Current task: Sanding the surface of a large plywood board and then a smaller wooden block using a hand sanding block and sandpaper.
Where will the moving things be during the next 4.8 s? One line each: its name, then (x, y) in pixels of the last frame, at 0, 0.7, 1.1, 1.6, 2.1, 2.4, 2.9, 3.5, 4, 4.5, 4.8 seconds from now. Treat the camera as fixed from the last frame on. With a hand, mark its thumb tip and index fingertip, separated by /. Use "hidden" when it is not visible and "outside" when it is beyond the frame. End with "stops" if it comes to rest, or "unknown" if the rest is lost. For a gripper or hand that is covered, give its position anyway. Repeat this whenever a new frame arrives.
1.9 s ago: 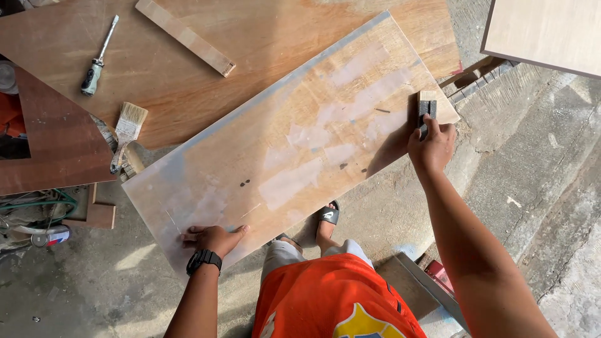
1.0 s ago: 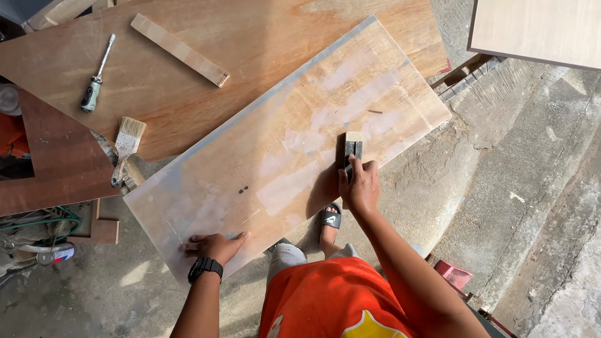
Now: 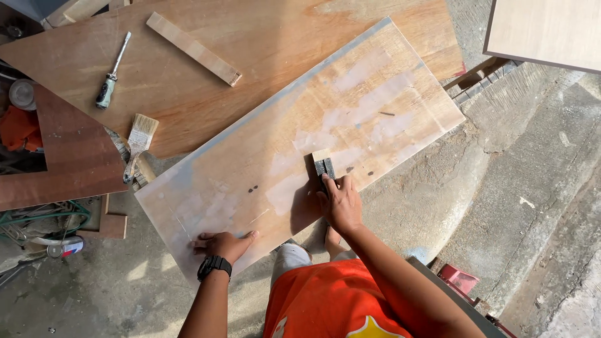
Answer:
wooden sanding block wrapped in black sandpaper: (325, 171) (392, 141) (323, 167) (394, 102) (406, 81) (279, 147) (260, 182) (261, 198) (224, 218) (225, 221) (227, 221)
left hand: (258, 230)/(207, 233) (263, 230)/(203, 235) (256, 233)/(199, 235) (255, 234)/(197, 238) (258, 229)/(198, 234) (253, 229)/(195, 236) (252, 234)/(200, 236) (242, 237)/(217, 227) (221, 234)/(215, 219) (221, 232)/(219, 227) (224, 231)/(221, 229)
right hand: (324, 188)/(331, 172) (385, 163)/(392, 147) (320, 187)/(322, 172) (378, 125)/(386, 112) (399, 100)/(404, 85) (285, 171)/(281, 153) (269, 176)/(256, 173) (273, 194)/(256, 187) (241, 214)/(229, 200) (239, 220)/(230, 204) (242, 221)/(233, 205)

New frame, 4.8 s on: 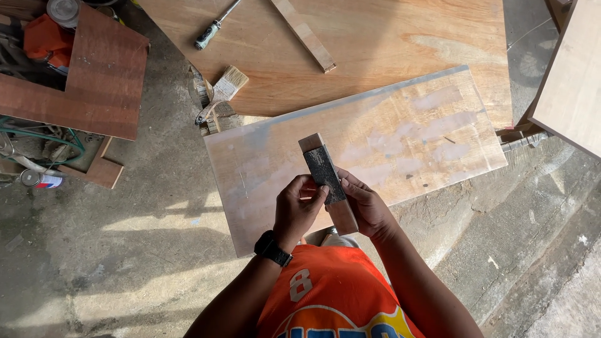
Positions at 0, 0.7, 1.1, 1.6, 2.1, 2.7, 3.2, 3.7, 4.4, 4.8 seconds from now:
wooden sanding block wrapped in black sandpaper: (326, 180) (301, 190) (276, 213) (163, 208) (46, 185) (11, 4) outside outside outside (147, 7)
dark square scraper blade: hidden hidden hidden hidden hidden hidden hidden outside outside (175, 36)
left hand: (328, 187)/(321, 185) (309, 192)/(299, 195) (285, 214)/(280, 215) (172, 217)/(173, 213) outside/(35, 166) outside outside outside outside outside/(160, 17)
right hand: (341, 183)/(327, 169) (312, 206)/(305, 186) (294, 216)/(283, 204) (203, 187)/(201, 183) (98, 148)/(97, 144) outside outside outside outside (174, 38)/(184, 43)

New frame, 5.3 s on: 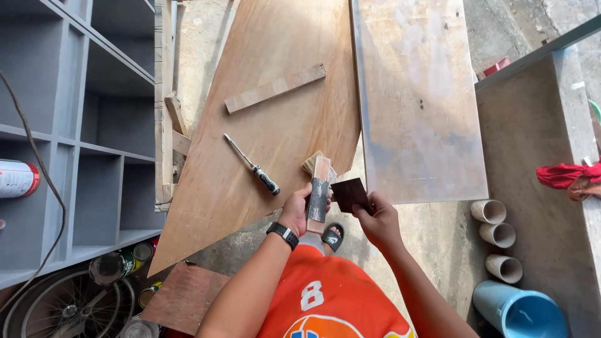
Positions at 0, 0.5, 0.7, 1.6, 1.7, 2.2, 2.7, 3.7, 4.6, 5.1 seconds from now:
wooden sanding block wrapped in black sandpaper: (319, 196) (318, 174) (323, 170) (326, 175) (326, 176) (326, 177) (326, 178) (328, 179) (326, 176) (326, 173)
dark square scraper blade: (350, 195) (328, 189) (332, 188) (328, 188) (328, 184) (328, 182) (328, 181) (335, 184) stops
left hand: (313, 183)/(326, 188) (319, 160)/(324, 165) (316, 157)/(324, 164) (318, 165)/(326, 171) (318, 166)/(326, 173) (318, 167)/(326, 174) (317, 168)/(326, 174) (319, 169)/(327, 176) (318, 165)/(326, 173) (319, 163)/(327, 171)
right hand: (358, 208)/(361, 210) (338, 206)/(329, 185) (340, 200)/(328, 175) (339, 198)/(330, 174) (338, 193)/(330, 171) (338, 191)/(330, 172) (337, 187)/(329, 170) (342, 197)/(334, 175) (340, 191)/(332, 171) (340, 199)/(331, 172)

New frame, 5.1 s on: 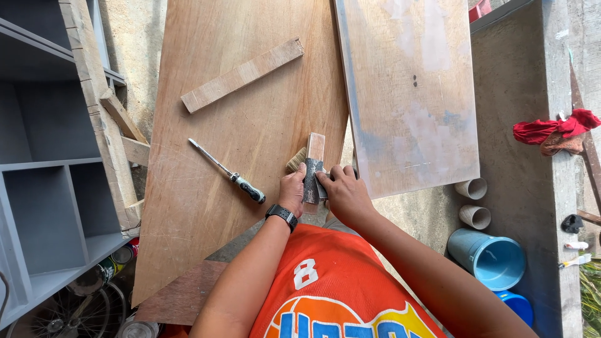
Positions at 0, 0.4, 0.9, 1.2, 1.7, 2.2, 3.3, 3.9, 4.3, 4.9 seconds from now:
right hand: (331, 203)/(319, 175) (331, 197)/(321, 172) (325, 192)/(315, 168) (333, 201)/(321, 175) (329, 192)/(317, 173) (335, 193)/(319, 172) (324, 187)/(322, 167) (335, 196)/(321, 176) (330, 192)/(318, 173) (330, 191)/(318, 173)

